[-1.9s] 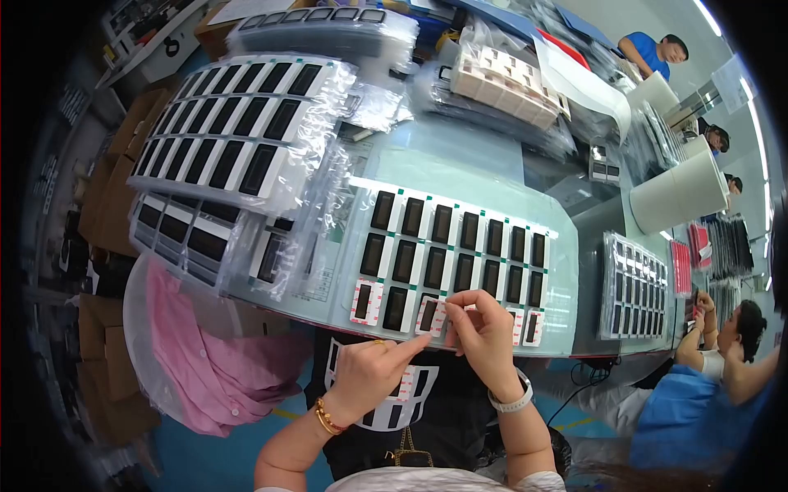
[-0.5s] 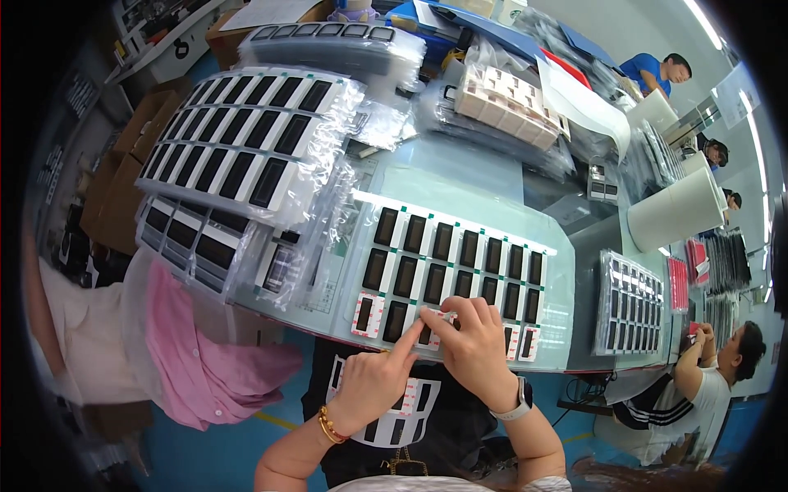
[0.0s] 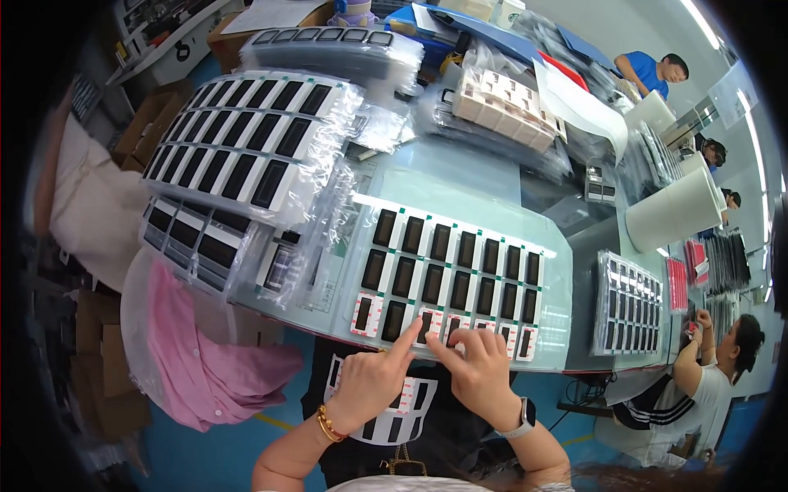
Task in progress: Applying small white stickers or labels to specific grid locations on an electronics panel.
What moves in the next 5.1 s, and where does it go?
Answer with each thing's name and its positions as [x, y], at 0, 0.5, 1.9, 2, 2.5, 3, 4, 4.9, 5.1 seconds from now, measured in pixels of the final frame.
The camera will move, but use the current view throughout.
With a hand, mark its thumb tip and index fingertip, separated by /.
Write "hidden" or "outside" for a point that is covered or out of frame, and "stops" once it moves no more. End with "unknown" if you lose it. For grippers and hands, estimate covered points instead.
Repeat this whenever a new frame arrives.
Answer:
small white sticker backing sheet: [392, 412] [389, 414] [383, 411] [376, 406] [370, 400] [370, 397] [384, 398] [369, 383] [379, 379]
white frame sticker with red print: hidden hidden [398, 337] [392, 331] [384, 325] [386, 324] [386, 321] [408, 349] [408, 349]
left hand: [410, 358]/[418, 316] [397, 360]/[400, 342] [384, 367]/[381, 369] [381, 362]/[378, 361] [380, 359]/[383, 346] [382, 360]/[387, 340] [392, 360]/[404, 341] [370, 348]/[378, 338] [375, 335]/[375, 336]
right hand: [459, 358]/[431, 337] [443, 347]/[419, 326] [428, 330]/[427, 329] [425, 323]/[424, 321] [423, 315]/[422, 315] [421, 316]/[421, 314] [423, 311]/[426, 305] [457, 374]/[464, 358] [489, 364]/[496, 359]

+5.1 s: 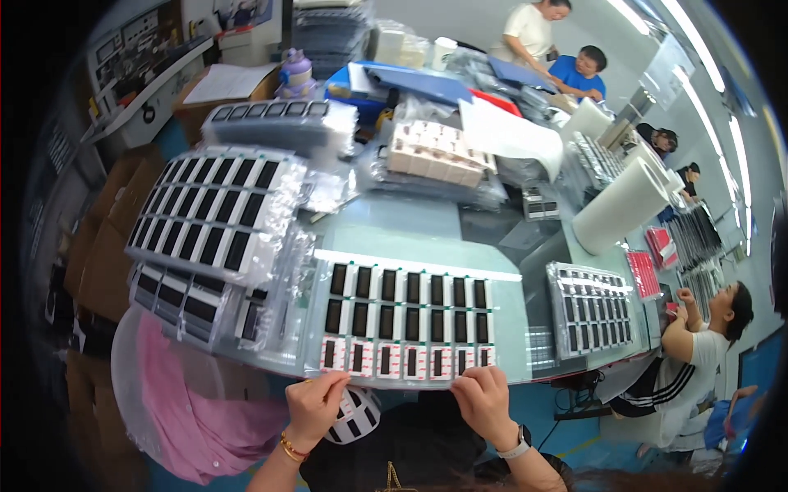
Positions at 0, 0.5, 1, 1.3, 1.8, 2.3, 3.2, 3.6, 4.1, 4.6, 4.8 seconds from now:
clear panel sheet with grid of black windows: [410, 323] [406, 334] [402, 341] [398, 349] [399, 370] stops
small white sticker backing sheet: [352, 415] [350, 414] [345, 433] [343, 436] [339, 444] [409, 464] [434, 457] [442, 461] [454, 448] stops
white frame sticker with red print: hidden hidden hidden hidden hidden hidden [447, 432] [489, 384] [479, 373] stops
left hand: [343, 377]/[343, 377] [338, 387]/[338, 380] [325, 396]/[322, 398] [323, 401]/[321, 402] [332, 414]/[332, 413] [402, 421]/[406, 409] [433, 433]/[434, 430] [448, 424]/[441, 426] [459, 415]/[462, 399] [458, 414]/[464, 398] [458, 411]/[468, 392]
right hand: [454, 389]/[458, 383] [445, 405]/[433, 402] [437, 409]/[418, 413] [440, 401]/[423, 405] [432, 419]/[419, 424] [418, 432]/[409, 432] [452, 432]/[454, 426] [502, 372]/[502, 370] [489, 366]/[491, 365] stops

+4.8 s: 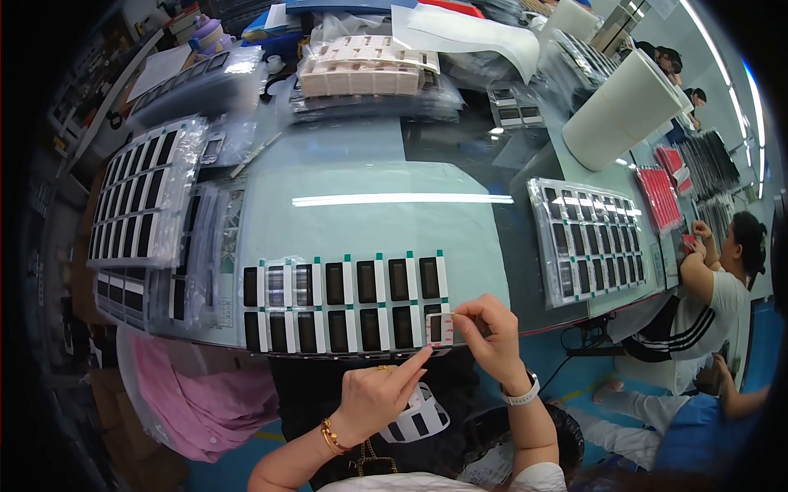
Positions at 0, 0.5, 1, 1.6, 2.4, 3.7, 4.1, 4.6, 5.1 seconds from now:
small white sticker backing sheet: [412, 416] [419, 411] [413, 420] [409, 420] [407, 424] [428, 410] [418, 414] [405, 386] [401, 391]
white frame sticker with red print: hidden hidden hidden hidden hidden [429, 397] [427, 362] [409, 330] [408, 330]
left hand: [419, 373]/[427, 350] [427, 369]/[440, 342] [426, 375]/[440, 347] [428, 377]/[442, 345] [431, 377]/[430, 335] [413, 399]/[420, 395] [394, 389]/[396, 394] [395, 387]/[390, 381] [388, 378]/[396, 362]
right hand: [457, 316]/[458, 314] [461, 316]/[462, 312] [448, 319]/[456, 310] [453, 311]/[458, 308] [449, 309]/[457, 304] [439, 393]/[437, 383] [451, 351]/[452, 350] [427, 318]/[427, 316] [425, 317]/[426, 317]

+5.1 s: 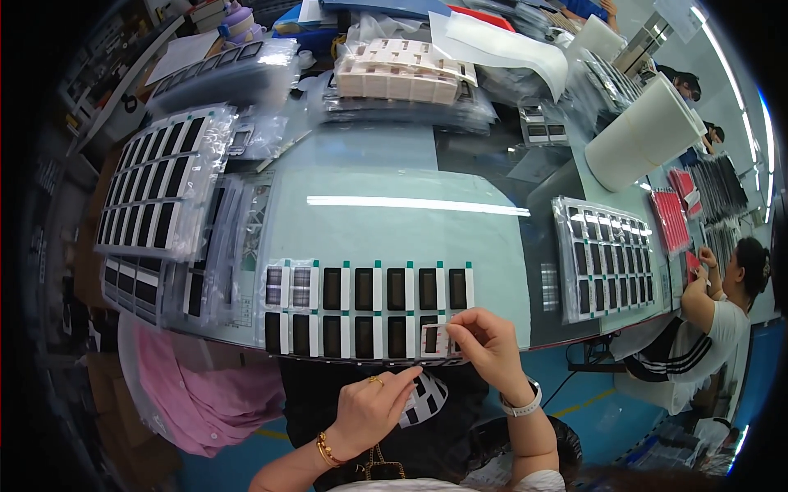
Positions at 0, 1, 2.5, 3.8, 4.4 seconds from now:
small white sticker backing sheet: [421, 399] [417, 401] [411, 411] [419, 418] [370, 413]
white frame sticker with red print: hidden hidden hidden [403, 397] [402, 342]
left hand: [409, 385]/[417, 370] [413, 382]/[433, 358] [416, 386]/[422, 341] [396, 404]/[395, 403] [388, 386]/[388, 378]
right hand: [450, 327]/[450, 327] [450, 328]/[450, 327] [462, 326]/[453, 309] [430, 389]/[427, 386] [425, 331]/[426, 330]

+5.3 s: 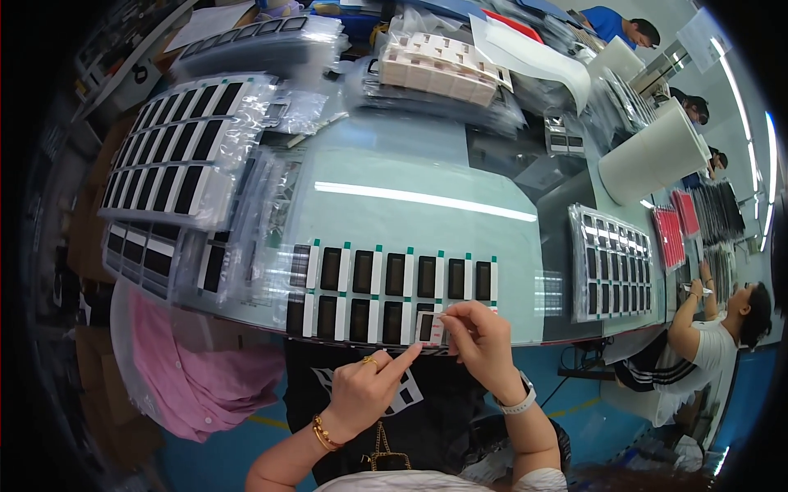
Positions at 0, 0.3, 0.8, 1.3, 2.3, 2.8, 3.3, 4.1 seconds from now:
small white sticker backing sheet: [376, 387] [377, 387] [387, 393] [377, 399] [602, 396] hidden hidden hidden
left hand: [396, 367]/[416, 347] [402, 366]/[423, 345] [412, 370]/[421, 341] [413, 369]/[418, 325] [345, 358]/[331, 328] [320, 335]/[289, 294] [312, 330]/[290, 292] [287, 314]/[299, 295]
right hand: [445, 318]/[445, 318] [445, 319]/[445, 316] [444, 322]/[449, 312] [449, 314]/[448, 299] [623, 382]/[622, 377] [583, 404]/[587, 404] [491, 92]/[489, 91] [471, 67]/[473, 71]

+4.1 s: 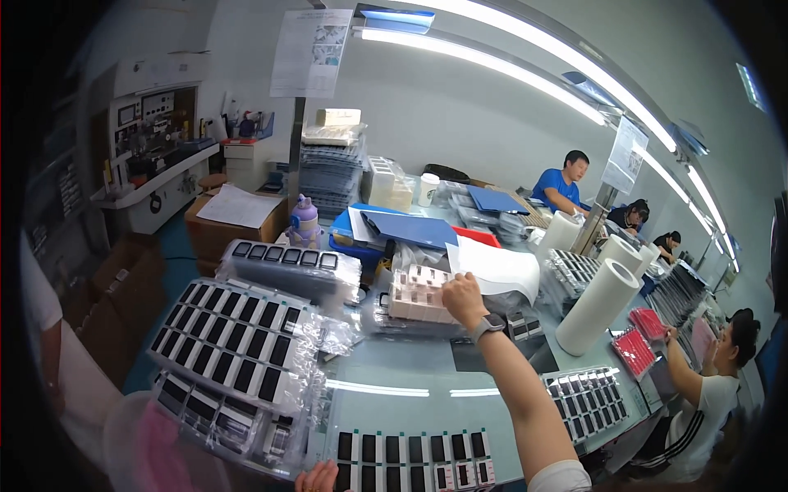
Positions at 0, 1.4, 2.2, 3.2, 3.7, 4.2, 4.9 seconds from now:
full sheet of white and red stickers: [425, 282] [427, 417] outside outside outside outside outside
white frame sticker with red print: hidden hidden hidden outside outside [425, 482] [422, 482]
left hand: [319, 480]/[334, 466] outside/[333, 476] outside outside outside outside outside
right hand: [448, 292]/[450, 295] [462, 405]/[453, 403] outside outside outside [433, 480]/[437, 471] [430, 480]/[434, 472]

